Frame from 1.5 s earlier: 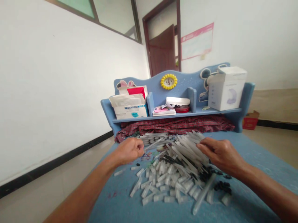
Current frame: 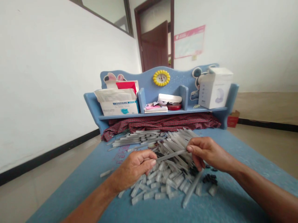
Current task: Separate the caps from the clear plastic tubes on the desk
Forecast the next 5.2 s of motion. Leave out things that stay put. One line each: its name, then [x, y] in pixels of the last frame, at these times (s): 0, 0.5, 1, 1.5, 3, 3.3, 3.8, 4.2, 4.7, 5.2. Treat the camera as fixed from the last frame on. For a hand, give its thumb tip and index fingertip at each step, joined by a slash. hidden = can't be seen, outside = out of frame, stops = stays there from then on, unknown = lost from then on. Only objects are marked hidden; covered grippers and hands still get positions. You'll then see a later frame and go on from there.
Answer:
clear plastic tube: [171, 155] [171, 156] [171, 159] [171, 157] [160, 152] [167, 158] [175, 181] hidden hidden hidden
left hand: [156, 162]/[156, 166] [156, 163]/[156, 168] [157, 164]/[157, 170] [156, 163]/[155, 169] [150, 155]/[148, 159] [154, 161]/[153, 164] [168, 184]/[163, 195] unknown
right hand: [185, 147]/[190, 154] [185, 150]/[186, 153] [186, 151]/[191, 158] [187, 148]/[190, 147] [202, 159]/[202, 159] [202, 154]/[205, 156] [187, 186]/[196, 192] unknown

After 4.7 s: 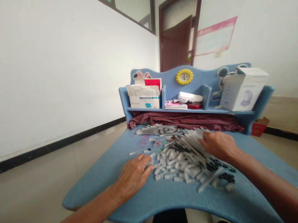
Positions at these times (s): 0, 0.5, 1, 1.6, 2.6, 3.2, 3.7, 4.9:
clear plastic tube: hidden hidden [164, 134] [193, 140] [189, 145] [189, 146] [189, 147] [172, 134]
left hand: [152, 167]/[152, 166] [153, 146]/[153, 150] [157, 138]/[156, 141] [180, 146]/[181, 150] [179, 148]/[177, 152] [179, 149]/[178, 152] [180, 150]/[177, 156] [166, 137]/[164, 140]
right hand: [201, 139]/[207, 144] [207, 137]/[212, 141] [207, 135]/[212, 140] [204, 135]/[212, 146] [201, 144]/[204, 147] [201, 143]/[206, 150] [202, 145]/[207, 148] [208, 145]/[206, 147]

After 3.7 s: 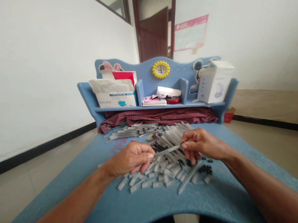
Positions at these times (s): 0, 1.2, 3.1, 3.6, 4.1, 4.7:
clear plastic tube: [167, 151] [149, 137] hidden hidden hidden hidden
left hand: [155, 156]/[154, 163] [142, 142]/[140, 145] [103, 205]/outside [124, 182]/[122, 182] [125, 140]/[128, 142] [141, 138]/[141, 142]
right hand: [180, 146]/[185, 148] [186, 144]/[184, 147] unknown

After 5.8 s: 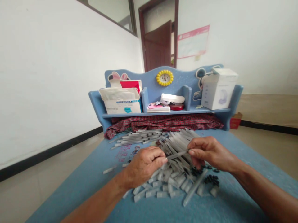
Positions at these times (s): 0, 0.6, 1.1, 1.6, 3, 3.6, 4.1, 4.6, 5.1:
clear plastic tube: [177, 155] [176, 152] [176, 153] [177, 153] [175, 157] [149, 133] [161, 144] [169, 152] [178, 171]
thin pen refill with black end: hidden hidden hidden hidden [186, 152] [181, 139] hidden hidden hidden
left hand: [166, 158]/[164, 166] [165, 156]/[161, 166] [166, 157]/[162, 166] [166, 158]/[162, 167] [168, 160]/[163, 170] [145, 137]/[140, 144] [157, 148]/[151, 155] [162, 155]/[158, 162] [171, 178]/[166, 187]
right hand: [187, 152]/[191, 159] [184, 151]/[185, 148] [186, 146]/[191, 156] [185, 152]/[185, 150] [184, 152]/[188, 150] [196, 140]/[197, 138] [204, 157]/[204, 160] [206, 160]/[206, 162] [186, 175]/[196, 182]

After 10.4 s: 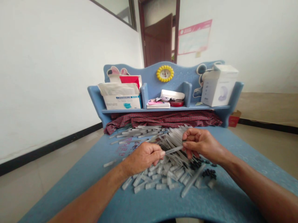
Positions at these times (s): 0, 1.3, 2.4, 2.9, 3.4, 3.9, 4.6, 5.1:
clear plastic tube: [173, 150] [165, 146] [173, 158] [175, 163] [171, 158] [169, 154] stops
left hand: [165, 154]/[160, 163] [160, 150]/[156, 155] [167, 162]/[164, 167] [166, 174]/[153, 189] [146, 168]/[142, 175] [145, 147]/[144, 150] [150, 142]/[150, 141] [151, 142]/[150, 137]
right hand: [181, 144]/[184, 140] [194, 147]/[195, 150] [182, 158]/[184, 162] [189, 169]/[199, 178] [190, 141]/[196, 146] [181, 138]/[187, 144] [183, 143]/[188, 149] [182, 144]/[188, 151]

